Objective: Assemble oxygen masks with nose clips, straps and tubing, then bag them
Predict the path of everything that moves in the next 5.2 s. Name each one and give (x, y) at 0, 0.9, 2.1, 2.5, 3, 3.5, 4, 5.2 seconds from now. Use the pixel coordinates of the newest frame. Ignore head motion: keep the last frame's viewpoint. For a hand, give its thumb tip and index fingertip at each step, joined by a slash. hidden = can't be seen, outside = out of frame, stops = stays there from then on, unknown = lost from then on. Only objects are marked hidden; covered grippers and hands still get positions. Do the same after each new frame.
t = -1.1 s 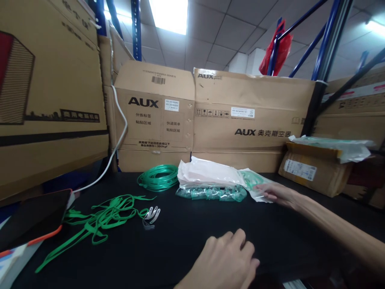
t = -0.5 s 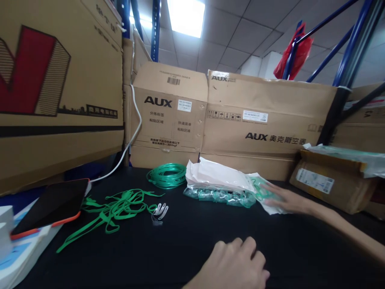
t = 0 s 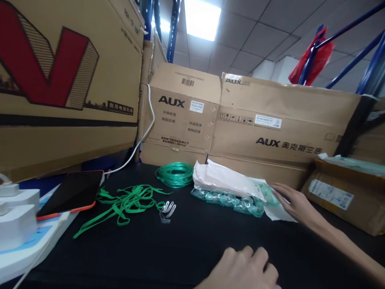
translucent green oxygen mask: hidden (264, 217) (237, 255) (235, 247) (234, 246) (236, 254) (237, 257) (231, 263)
metal nose clip: hidden hidden (171, 208) (220, 240) hidden hidden hidden (213, 254)
left hand: outside/(260, 278) (224, 258)/(221, 250) (171, 218)/(170, 228) (210, 237)/(219, 249) (209, 236)/(225, 247) (210, 244)/(224, 256) (214, 248)/(233, 263) (215, 236)/(210, 244)
right hand: (269, 195)/(263, 190) (263, 223)/(252, 208) (237, 267)/(223, 238) (236, 258)/(227, 229) (234, 261)/(225, 227) (233, 268)/(225, 234) (237, 271)/(227, 237) (235, 284)/(222, 247)

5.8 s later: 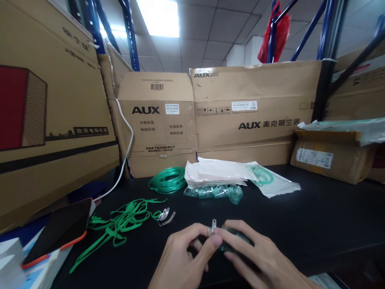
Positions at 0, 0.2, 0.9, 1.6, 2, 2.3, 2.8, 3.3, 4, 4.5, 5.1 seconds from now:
translucent green oxygen mask: (233, 241) (233, 246) (227, 242) (229, 240) (228, 240) (228, 242) (228, 243) (228, 244) (228, 244) (227, 245) (223, 244)
metal nose clip: (214, 227) (215, 224) (219, 229) (220, 233) (222, 237) (223, 239) (224, 240) (224, 240) (224, 242) (224, 245) (226, 250)
left hand: (215, 230)/(216, 245) (216, 232)/(218, 246) (218, 233)/(220, 237) (218, 238)/(222, 237) (218, 241)/(224, 240) (220, 242)/(226, 243) (221, 243)/(226, 245) (223, 243)/(225, 242) (221, 248)/(223, 251) (219, 248)/(221, 251) (223, 254)/(226, 249)
right hand: (234, 253)/(214, 235) (231, 264)/(219, 227) (223, 231)/(218, 228) (223, 238)/(224, 234) (222, 241)/(226, 243) (224, 249)/(228, 247) (224, 251)/(230, 249) (225, 251)/(232, 249) (224, 251)/(230, 247) (224, 249)/(228, 249) (229, 248)/(230, 250)

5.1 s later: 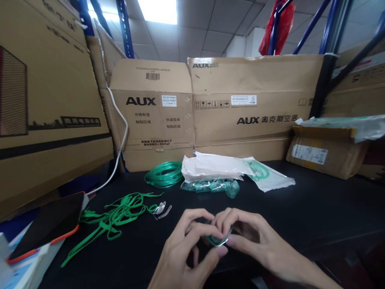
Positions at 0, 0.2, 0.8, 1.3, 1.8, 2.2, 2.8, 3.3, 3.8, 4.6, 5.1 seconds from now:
translucent green oxygen mask: (219, 237) (219, 238) (217, 240) (223, 250) (228, 252) (226, 253) stops
metal nose clip: (222, 242) (225, 247) (223, 248) (227, 259) (232, 261) (234, 266) (234, 269) (233, 269) (233, 269) (228, 266) (229, 263)
left hand: (219, 247)/(222, 242) (221, 250)/(224, 246) (216, 244)/(222, 241) (213, 246)/(225, 256) (215, 248)/(226, 265) (218, 249)/(228, 251) (207, 246)/(223, 264) (204, 245)/(221, 264) (207, 246)/(222, 263) (214, 254)/(225, 266) (211, 249)/(224, 266)
right hand: (225, 241)/(226, 243) (225, 253)/(227, 249) (225, 246)/(225, 251) (232, 251)/(232, 258) (232, 264)/(232, 266) (230, 273)/(236, 273) (231, 266)/(237, 280) (230, 266)/(235, 280) (229, 264)/(235, 276) (227, 257)/(233, 270) (224, 256)/(231, 268)

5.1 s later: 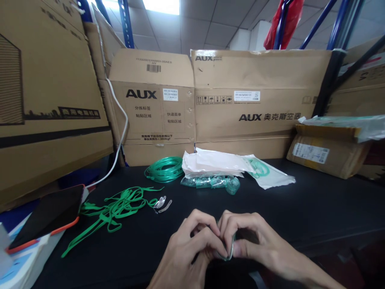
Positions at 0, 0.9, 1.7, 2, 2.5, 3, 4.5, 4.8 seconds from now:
translucent green oxygen mask: (227, 250) (225, 246) (223, 222) (218, 227) (219, 223) (219, 225) (234, 223) (234, 223)
metal nose clip: (229, 258) (227, 252) (222, 224) (221, 223) (218, 224) (217, 226) (239, 233) hidden
green elastic strap: hidden hidden hidden hidden (129, 195) (130, 154) (212, 201) (216, 209)
left hand: (212, 243)/(224, 260) (215, 244)/(220, 253) (212, 243)/(221, 230) (207, 238)/(215, 226) (126, 196)/(132, 195) (131, 159)/(132, 162) (165, 212)/(174, 208) (165, 212)/(170, 207)
right hand: (224, 251)/(232, 262) (228, 250)/(229, 258) (221, 230)/(215, 210) (223, 237)/(209, 215) (224, 232)/(209, 213) (223, 233)/(207, 213) (258, 177)/(246, 182) (256, 180)/(256, 193)

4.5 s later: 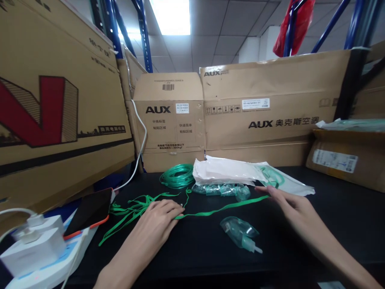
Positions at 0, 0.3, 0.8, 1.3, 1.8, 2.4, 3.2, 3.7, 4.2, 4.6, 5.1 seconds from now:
translucent green oxygen mask: (240, 233) (240, 233) (240, 233) (240, 233) (240, 233) (249, 231) (247, 221) (247, 221) (247, 221) (250, 214) (239, 225)
metal nose clip: (248, 242) hidden hidden hidden hidden (241, 230) (242, 221) (242, 221) (242, 221) (242, 211) hidden
green elastic strap: (221, 209) (225, 216) (223, 209) (230, 204) (231, 204) (235, 204) (229, 210) (232, 204) stops
left hand: (178, 216)/(185, 213) (177, 216)/(182, 212) (184, 218)/(188, 215) (177, 211)/(183, 211) (188, 218)/(192, 218) (201, 227)/(228, 211) (188, 231)/(204, 235) (222, 239)/(224, 243) (225, 238)/(233, 238) (222, 238)/(228, 236) (218, 230)/(225, 232)
right hand: (267, 187)/(255, 191) (266, 189)/(268, 203) (249, 211)/(241, 195) (223, 240)/(213, 234) (234, 224)/(228, 225) (257, 243)/(239, 221) unknown

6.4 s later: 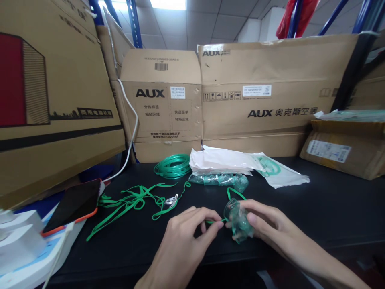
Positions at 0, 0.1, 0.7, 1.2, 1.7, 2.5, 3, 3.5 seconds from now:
translucent green oxygen mask: (238, 222) (237, 222) (235, 233) (234, 240) (241, 248) (246, 234) (247, 258) (229, 235)
left hand: (217, 222)/(223, 226) (217, 221)/(222, 226) (217, 225)/(220, 229) (214, 229)/(225, 230) (219, 229)/(227, 233) (224, 229)/(228, 226) (228, 237)/(233, 230) (219, 232)/(225, 228)
right hand: (244, 214)/(229, 207) (243, 217)/(228, 208) (240, 234)/(229, 224) (234, 229)/(230, 229) (227, 224)/(226, 234) (241, 220)/(234, 224) (240, 234)/(231, 233) (254, 219)/(247, 219)

